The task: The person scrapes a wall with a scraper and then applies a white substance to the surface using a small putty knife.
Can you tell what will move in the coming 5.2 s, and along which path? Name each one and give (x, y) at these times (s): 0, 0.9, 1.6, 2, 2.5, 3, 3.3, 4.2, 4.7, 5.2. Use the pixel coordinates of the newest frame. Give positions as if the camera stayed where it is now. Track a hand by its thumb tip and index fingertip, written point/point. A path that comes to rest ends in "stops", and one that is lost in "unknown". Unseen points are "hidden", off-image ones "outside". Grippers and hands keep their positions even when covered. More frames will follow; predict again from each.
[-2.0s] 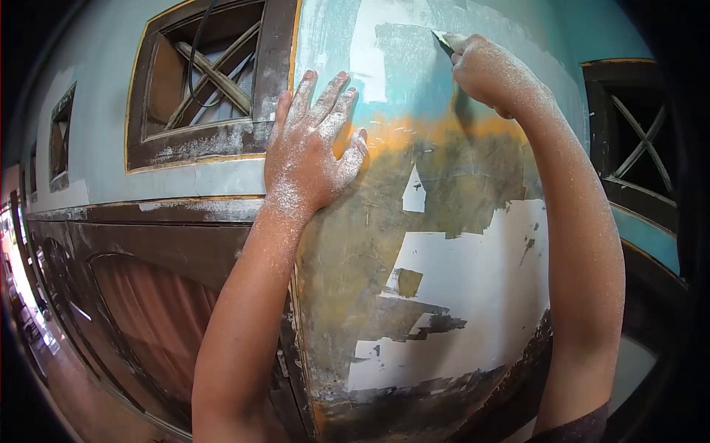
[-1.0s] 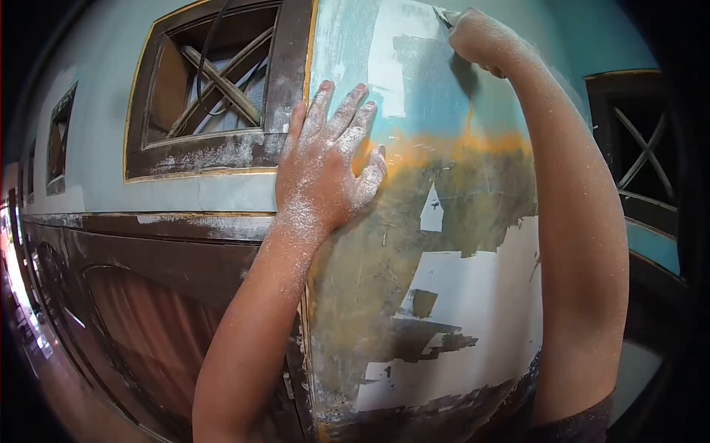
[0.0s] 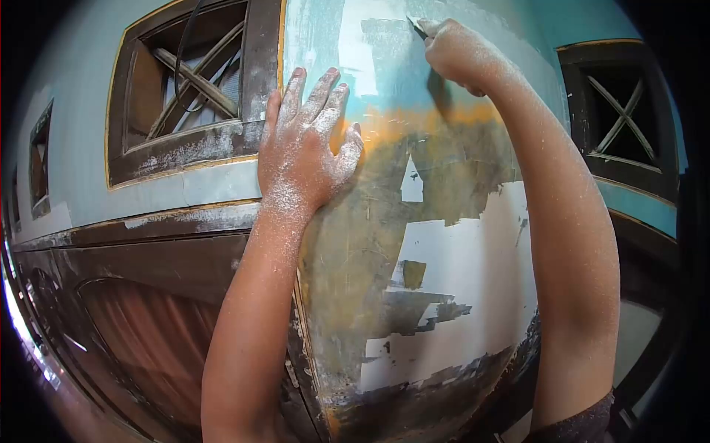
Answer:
metal putty knife with wooden handle: (423, 29) outside (422, 40) (413, 23) outside (419, 35) (411, 30) (405, 12) (406, 34) (395, 6)
right hand: (435, 44)/(427, 37) (424, 14)/(427, 16) (438, 56)/(432, 57) (437, 41)/(434, 41) (421, 14)/(413, 8) (445, 62)/(442, 63) (428, 53)/(431, 48) (429, 34)/(429, 30) (421, 52)/(411, 47) (415, 32)/(418, 38)

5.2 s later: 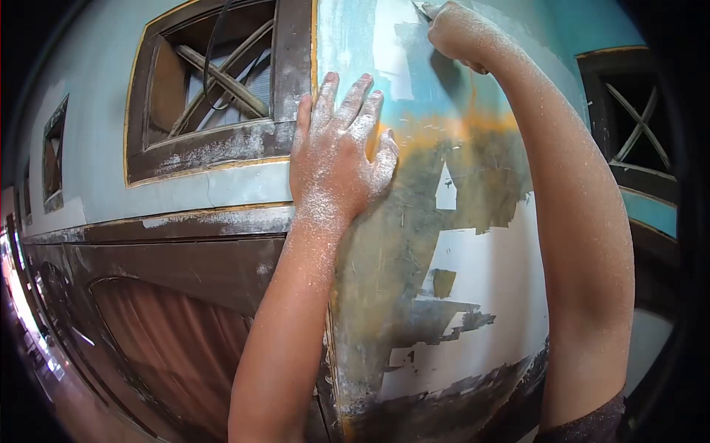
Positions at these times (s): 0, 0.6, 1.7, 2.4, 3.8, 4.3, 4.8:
metal putty knife with wooden handle: (426, 11) (435, 22) (418, 4) (434, 40) (413, 8) (429, 42) (408, 16)
right hand: (446, 38)/(449, 44) (446, 32)/(453, 40) (431, 19)/(440, 28) (447, 57)/(443, 50) (437, 27)/(427, 22) (439, 61)/(439, 59) (428, 46)/(429, 55)

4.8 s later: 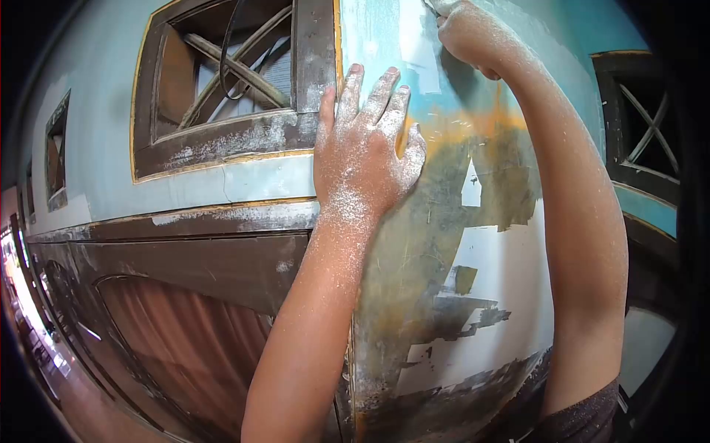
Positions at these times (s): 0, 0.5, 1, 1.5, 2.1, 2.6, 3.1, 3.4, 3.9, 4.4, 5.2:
metal putty knife with wooden handle: (436, 8) outside (449, 29) (433, 10) outside (463, 31) (433, 12) outside outside (456, 44) outside
right hand: (457, 40)/(457, 49) (433, 16)/(438, 22) (467, 46)/(457, 42) (452, 28)/(461, 45) outside/(435, 6) (490, 58)/(461, 36) (455, 36)/(437, 24) (449, 20)/(433, 9) (435, 15)/(428, 6) (484, 75)/(455, 47) (424, 12)/(422, 14)

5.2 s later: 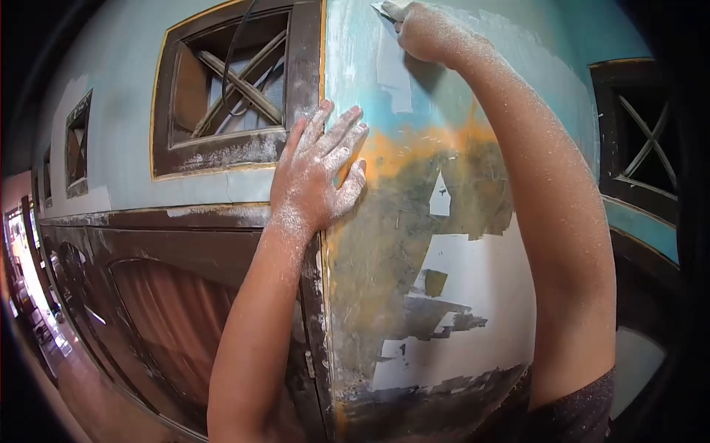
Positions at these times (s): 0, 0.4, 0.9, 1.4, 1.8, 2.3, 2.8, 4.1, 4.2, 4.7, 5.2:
metal putty knife with wooden handle: (390, 13) (427, 60) (399, 34) (429, 66) (402, 44) (433, 72) (405, 47) (398, 50) (419, 65) (423, 74) (420, 72)
right hand: (407, 32)/(407, 33) (449, 88)/(441, 77) (422, 58)/(403, 37) (462, 94)/(440, 78) (432, 68)/(414, 52) (469, 98)/(451, 90) (432, 63)/(419, 57) (435, 72)/(415, 59) (450, 89)/(437, 83) (458, 108)/(445, 94) (450, 97)/(440, 92)

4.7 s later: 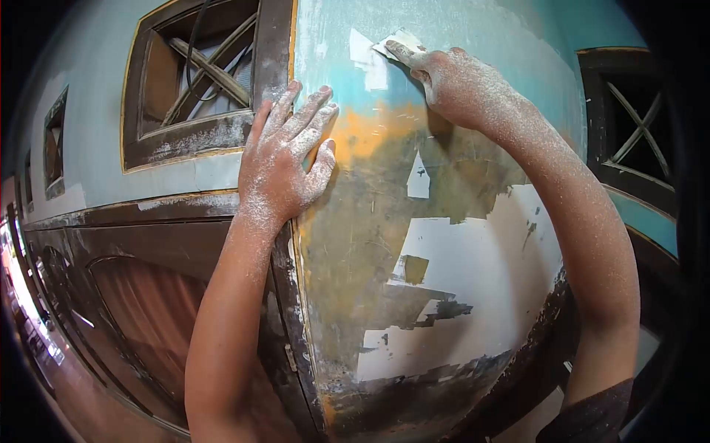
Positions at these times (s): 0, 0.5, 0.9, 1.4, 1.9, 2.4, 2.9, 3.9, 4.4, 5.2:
metal putty knife with wooden handle: (401, 51) (397, 49) (412, 65) (369, 31) (411, 67) (378, 40) (403, 66) (394, 64) (409, 73) (366, 46)
right hand: (438, 86)/(423, 73) (429, 75)/(418, 70) (448, 100)/(436, 91) (410, 54)/(392, 48) (454, 97)/(415, 76) (417, 68)/(403, 65) (439, 96)/(422, 84) (430, 96)/(413, 82) (447, 105)/(413, 79) (404, 66)/(390, 59)

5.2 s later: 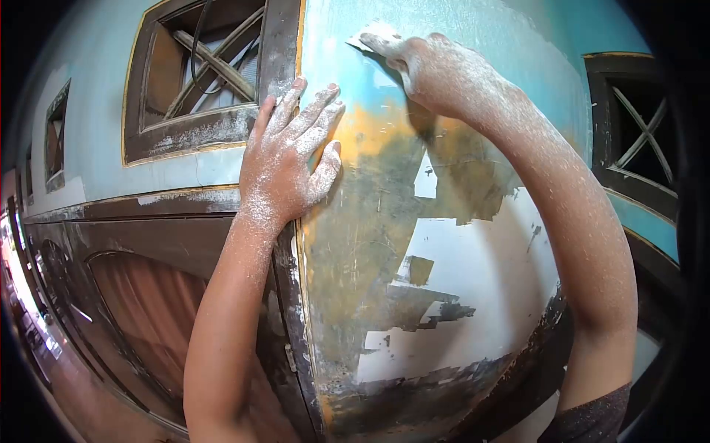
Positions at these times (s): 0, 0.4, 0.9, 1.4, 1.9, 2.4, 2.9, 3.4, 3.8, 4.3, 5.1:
metal putty knife with wooden handle: (375, 42) (437, 95) (372, 46) (432, 96) (393, 62) (408, 93) (410, 79) (456, 114) (438, 154) (369, 238) (347, 344)
left hand: (324, 144)/(338, 104) (326, 144)/(338, 106) (327, 144)/(339, 104) (328, 146)/(339, 104) (327, 146)/(339, 104) (329, 147)/(339, 105) (327, 138)/(329, 110) (468, 196)/(461, 108) (417, 206)/(437, 148) (352, 300)/(372, 240) (352, 379)/(353, 346)
right hand: (413, 64)/(399, 56) (470, 130)/(446, 108) (403, 67)/(400, 64) (455, 129)/(428, 101) (423, 90)/(414, 83) (442, 127)/(423, 114) (424, 113)/(428, 70) (460, 125)/(444, 125) (446, 180)/(433, 186) (491, 142)/(489, 96) (463, 167)/(456, 125)

